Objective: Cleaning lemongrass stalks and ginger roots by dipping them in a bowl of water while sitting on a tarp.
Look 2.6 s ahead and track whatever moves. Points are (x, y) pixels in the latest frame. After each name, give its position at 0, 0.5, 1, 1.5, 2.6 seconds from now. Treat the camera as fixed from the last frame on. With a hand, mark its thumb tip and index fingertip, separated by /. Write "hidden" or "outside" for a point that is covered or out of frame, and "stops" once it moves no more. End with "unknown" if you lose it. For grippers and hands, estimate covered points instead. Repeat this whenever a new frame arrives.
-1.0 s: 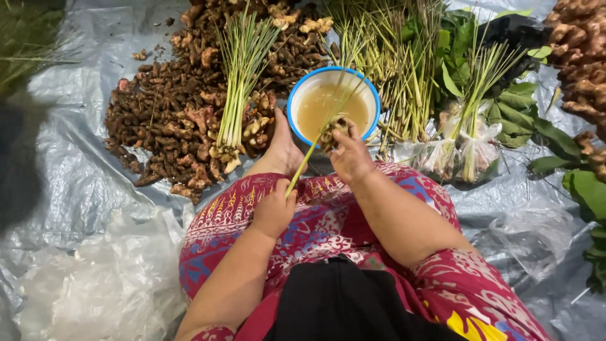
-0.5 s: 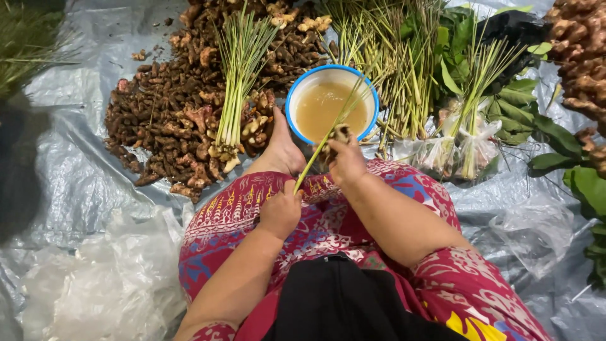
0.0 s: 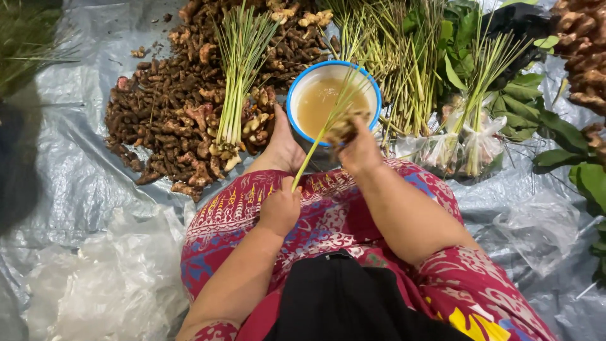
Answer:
lemongrass stalk: (320, 138) (322, 152) (343, 149) (352, 150) (340, 160)
crumpled brown cleaning rag: (345, 129) (338, 139) (372, 121) (424, 102) (389, 102)
left hand: (300, 190)/(292, 184) (304, 192)/(297, 190) (308, 199)/(301, 197) (304, 200)/(299, 197) (298, 206)/(301, 213)
right hand: (355, 112)/(348, 119) (331, 127)/(337, 127) (381, 109)/(378, 113) (444, 92)/(436, 95) (392, 100)/(390, 93)

